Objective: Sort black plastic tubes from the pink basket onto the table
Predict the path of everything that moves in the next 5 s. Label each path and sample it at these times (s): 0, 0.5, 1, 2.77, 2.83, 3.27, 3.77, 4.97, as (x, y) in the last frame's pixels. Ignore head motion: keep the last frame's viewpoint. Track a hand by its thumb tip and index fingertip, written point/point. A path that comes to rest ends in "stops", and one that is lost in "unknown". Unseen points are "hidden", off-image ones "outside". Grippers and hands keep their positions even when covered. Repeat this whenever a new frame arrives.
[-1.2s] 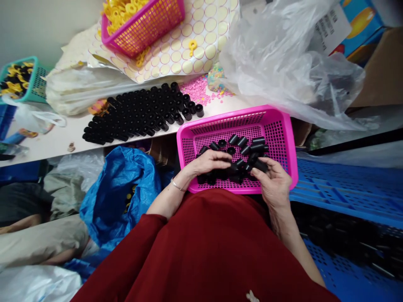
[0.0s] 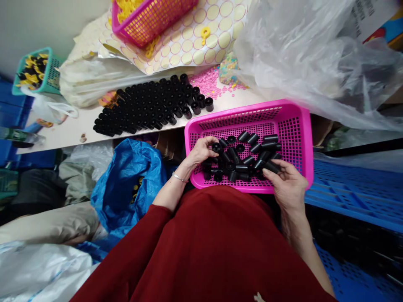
handful of black plastic tubes: (272, 167) (266, 164) (261, 162) (249, 171) (252, 170) (271, 168) (262, 136) (277, 167)
small bunch of black plastic tubes: (216, 148) (228, 160) hidden (215, 181) (215, 178) (211, 166) (220, 153) (261, 160)
left hand: (219, 155)/(217, 145) (228, 165)/(232, 158) (227, 155)/(227, 150) (210, 178)/(218, 181) (212, 179)/(218, 178) (216, 172)/(218, 162) (220, 157)/(220, 156) (250, 169)/(253, 170)

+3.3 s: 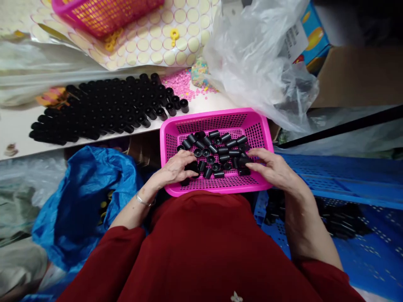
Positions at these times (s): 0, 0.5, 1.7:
handful of black plastic tubes: (244, 163) (234, 135) (249, 161)
small bunch of black plastic tubes: (192, 167) (199, 153) (236, 156)
left hand: (197, 173)/(198, 162) (199, 157)/(199, 156) (227, 165)/(230, 166)
right hand: (246, 160)/(245, 155) (231, 140)/(230, 137) (243, 165)/(247, 157)

